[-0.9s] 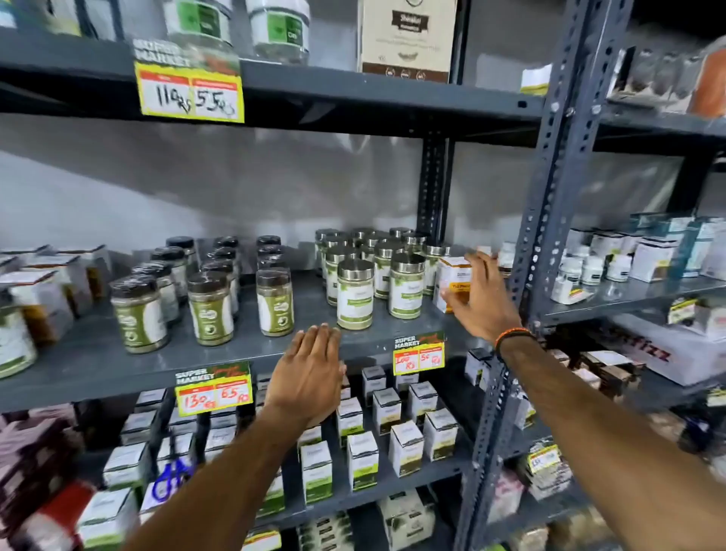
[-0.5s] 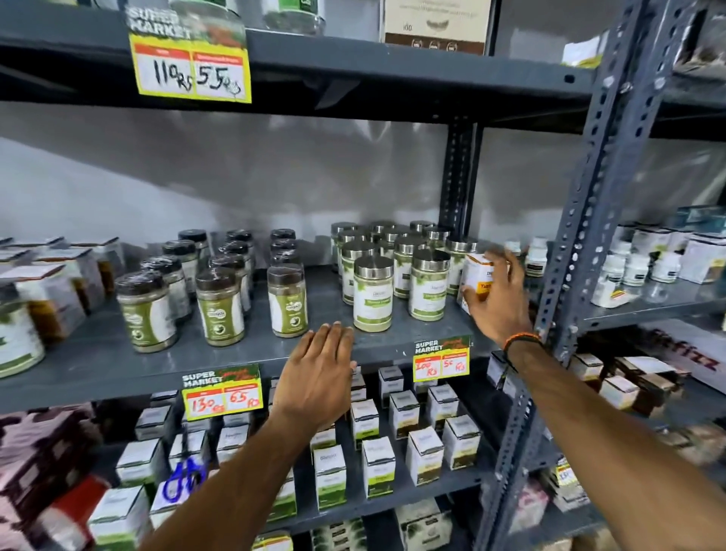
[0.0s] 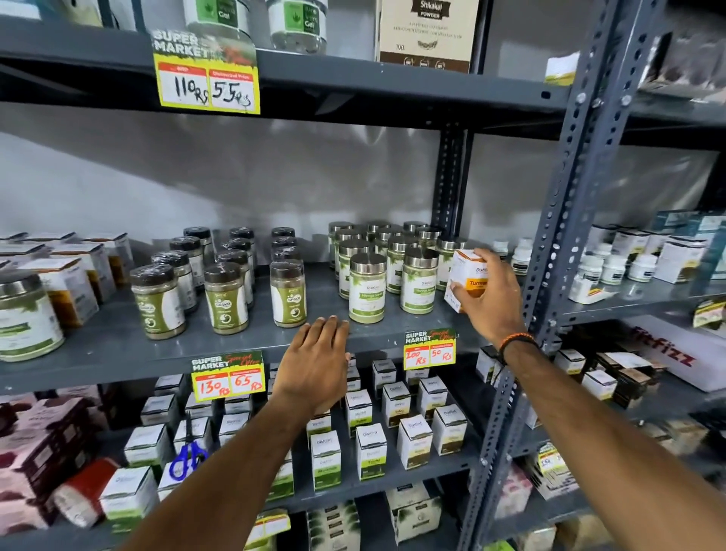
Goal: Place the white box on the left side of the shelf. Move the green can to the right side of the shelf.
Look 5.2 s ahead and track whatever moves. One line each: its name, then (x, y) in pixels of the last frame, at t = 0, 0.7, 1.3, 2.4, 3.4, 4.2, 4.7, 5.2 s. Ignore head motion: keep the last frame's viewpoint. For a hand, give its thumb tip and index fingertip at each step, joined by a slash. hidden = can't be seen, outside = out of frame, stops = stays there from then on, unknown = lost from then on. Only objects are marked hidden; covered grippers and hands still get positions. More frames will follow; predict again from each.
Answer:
white and orange turmeric box: (467, 279) (136, 333) (77, 316) hidden (81, 316) stops
green can with white label and metal lid: (24, 316) (24, 316) (24, 316) outside (469, 307) (476, 285) (469, 277) (468, 277)
left hand: (345, 353)/(342, 320) outside outside outside (338, 356)/(320, 332) (347, 342)/(335, 316) stops
right hand: (456, 288)/(477, 253) (99, 353)/(133, 291) (14, 335)/(80, 282) outside/(4, 257) (454, 293)/(479, 267) (455, 302)/(498, 268) (450, 306)/(474, 296) (449, 307)/(471, 295)

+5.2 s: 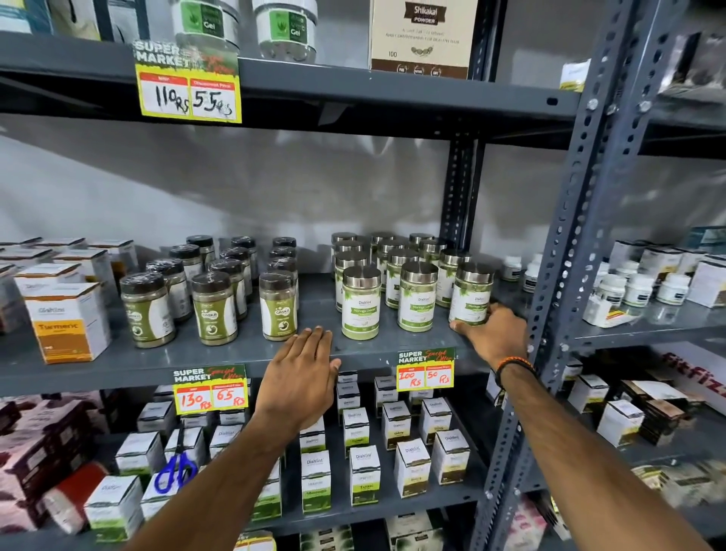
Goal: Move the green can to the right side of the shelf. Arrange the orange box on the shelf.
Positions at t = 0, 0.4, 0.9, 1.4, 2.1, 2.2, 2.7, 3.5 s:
white and orange turmeric box: (68, 322) (68, 322) (68, 322) (68, 322) (64, 318) (62, 317) (25, 319) (29, 319)
left hand: (335, 358)/(326, 330) (326, 370)/(319, 334) outside outside outside stops
right hand: (449, 326)/(474, 314) (452, 325)/(485, 315) (189, 318)/(221, 284) (18, 357)/(95, 319) (31, 347)/(79, 318) (22, 346)/(75, 320) outside/(36, 332) outside/(37, 345)

